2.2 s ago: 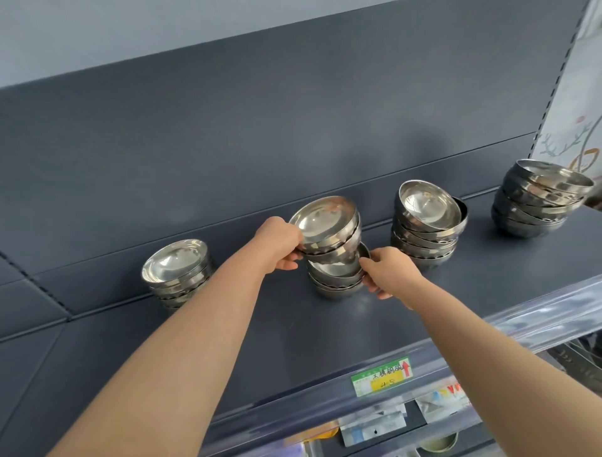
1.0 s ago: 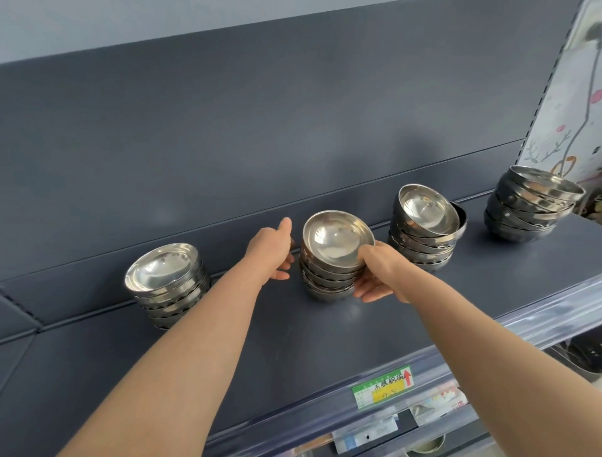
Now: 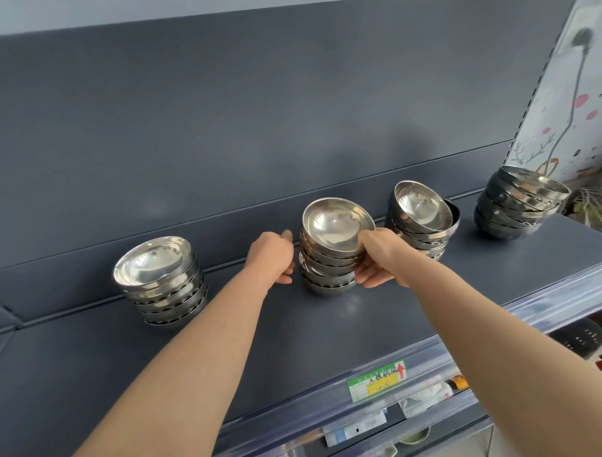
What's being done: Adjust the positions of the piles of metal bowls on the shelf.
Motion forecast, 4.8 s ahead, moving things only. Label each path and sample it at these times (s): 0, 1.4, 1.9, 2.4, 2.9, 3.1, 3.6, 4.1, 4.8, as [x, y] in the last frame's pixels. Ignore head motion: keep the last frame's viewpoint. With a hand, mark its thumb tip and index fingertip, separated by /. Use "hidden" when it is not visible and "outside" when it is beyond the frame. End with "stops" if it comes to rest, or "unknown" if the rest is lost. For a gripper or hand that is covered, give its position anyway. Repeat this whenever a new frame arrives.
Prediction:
stack of steel bowls: [334, 245] [333, 249] [331, 249] [333, 251] [332, 252] [332, 253] [329, 252] [275, 253] [274, 250]
left hand: [289, 232]/[292, 251] [297, 209]/[299, 235] [311, 240]/[305, 242] [292, 226]/[300, 241] [292, 232]/[295, 235] [290, 232]/[295, 235] [301, 226]/[306, 242] [241, 227]/[237, 240] [402, 197]/[400, 227]
right hand: [364, 248]/[353, 261] [372, 225]/[363, 255] [362, 229]/[358, 258] [367, 228]/[370, 253] [363, 225]/[366, 253] [362, 223]/[367, 254] [358, 228]/[347, 256] [304, 231]/[298, 252] [469, 252]/[465, 266]

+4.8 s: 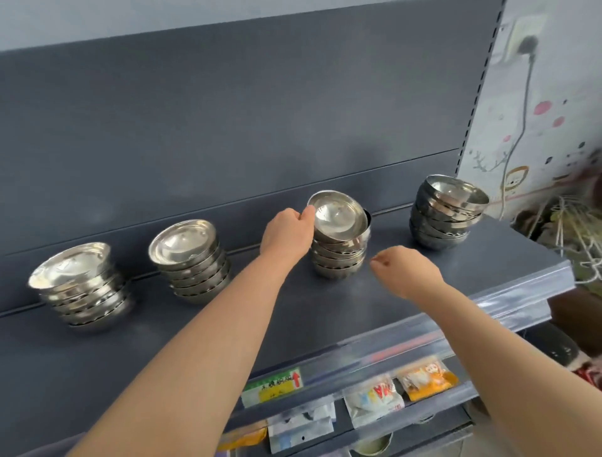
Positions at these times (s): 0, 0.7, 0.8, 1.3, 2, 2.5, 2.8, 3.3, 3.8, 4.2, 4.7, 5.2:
left hand: [307, 207]/[305, 237] [305, 215]/[312, 222] [305, 215]/[311, 223] [300, 222]/[308, 229] [306, 230]/[310, 236] [295, 226]/[304, 232] [300, 206]/[309, 229] [313, 207]/[311, 236] [316, 206]/[308, 224] [318, 210]/[305, 226] [303, 206]/[300, 217] [304, 201]/[310, 218]
right hand: [379, 262]/[379, 275] [369, 227]/[359, 242] [377, 221]/[362, 240] [352, 219]/[354, 238] [372, 220]/[360, 233] [364, 229]/[357, 243] [363, 233]/[361, 246] [358, 229]/[354, 245] [356, 218]/[363, 242] [357, 222]/[364, 240] [370, 214]/[366, 229] [367, 212]/[363, 207]

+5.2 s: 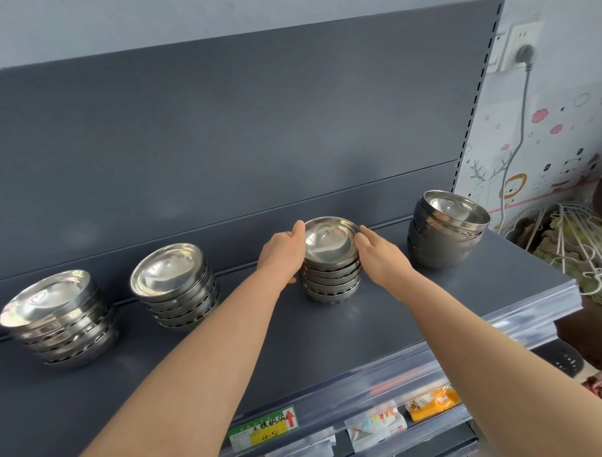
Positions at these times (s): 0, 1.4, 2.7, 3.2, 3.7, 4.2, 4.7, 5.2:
stack of steel bowls: [331, 258] [280, 253] stops
stack of steel bowls: [447, 229] [447, 229] [393, 218] [398, 224] [396, 224] [404, 214] [395, 222] [394, 225]
left hand: [296, 223]/[302, 239] [411, 225]/[407, 242] [362, 209]/[363, 212] [368, 218]/[372, 222] [368, 216]/[368, 221] [362, 231]/[363, 234] [356, 229]/[360, 234] [362, 193]/[368, 209]
right hand: [362, 233]/[359, 227] [475, 264]/[469, 272] [426, 220]/[426, 235] [437, 194]/[423, 229] [413, 228]/[406, 237] [435, 214]/[419, 223] [420, 224]/[415, 236] [426, 208]/[418, 227]

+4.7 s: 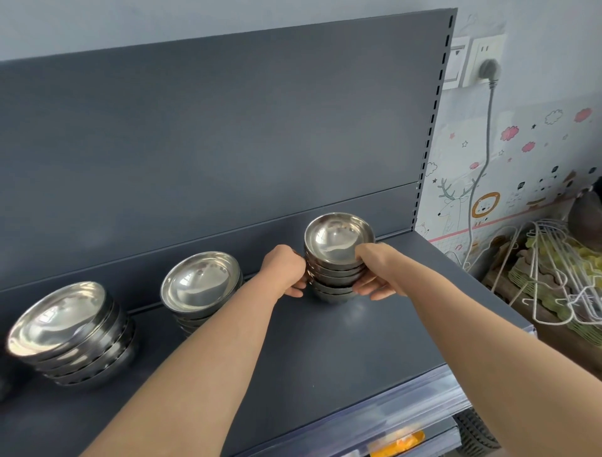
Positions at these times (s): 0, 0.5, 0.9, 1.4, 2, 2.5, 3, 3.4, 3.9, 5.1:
stack of steel bowls: [338, 256] [335, 260] [336, 259] [336, 259] [335, 258] [370, 271] [375, 286] [386, 284] stops
left hand: [297, 262]/[303, 266] [299, 225]/[309, 241] [300, 227]/[310, 244] [305, 227]/[314, 232] [297, 237]/[311, 249] [334, 256]/[343, 266] [340, 272]/[350, 281] [333, 288]/[335, 291] [197, 378]/[203, 374] [162, 280]/[191, 284]
right hand: [362, 261]/[356, 274] [369, 242]/[361, 262] [368, 245]/[363, 264] [377, 244]/[373, 263] [369, 248]/[352, 265] [415, 262]/[393, 267] [426, 278]/[405, 282] [447, 311]/[434, 319] [290, 354]/[286, 338] [231, 281]/[245, 267]

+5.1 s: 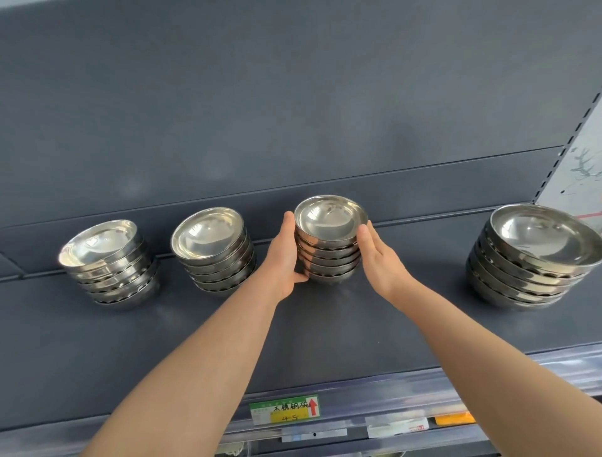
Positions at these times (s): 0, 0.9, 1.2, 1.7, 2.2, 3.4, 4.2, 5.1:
stack of steel bowls: [214, 250] [214, 250] [214, 250] [214, 250] [212, 256] [147, 318] stops
stack of steel bowls: [330, 238] [332, 286] stops
left hand: [291, 215]/[308, 225] [280, 263]/[300, 272] [244, 285]/[262, 289] [157, 283]/[168, 286] [170, 242]/[190, 248] [95, 301]/[130, 301] [44, 261]/[73, 264] [63, 238]/[97, 248]
right hand: [362, 224]/[365, 215] [371, 282]/[386, 263] [351, 361]/[335, 356] [229, 303]/[239, 278] [225, 283]/[234, 260] [150, 361]/[167, 328] [37, 329]/[90, 302] [66, 268]/[115, 265]

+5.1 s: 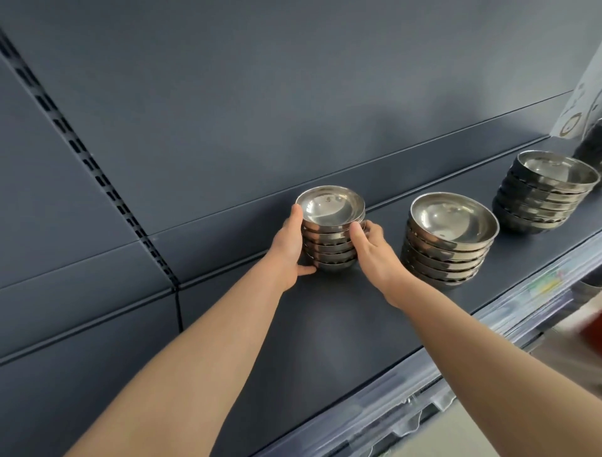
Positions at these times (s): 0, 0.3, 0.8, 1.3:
stack of steel bowls: [330, 227] [307, 256] [296, 301] [306, 297]
left hand: [298, 207]/[308, 218] [269, 237]/[280, 245] [250, 293]/[264, 298] [260, 289]/[270, 294]
right hand: [352, 221]/[359, 220] [334, 250]/[336, 246] [336, 312]/[336, 284] [344, 315]/[345, 281]

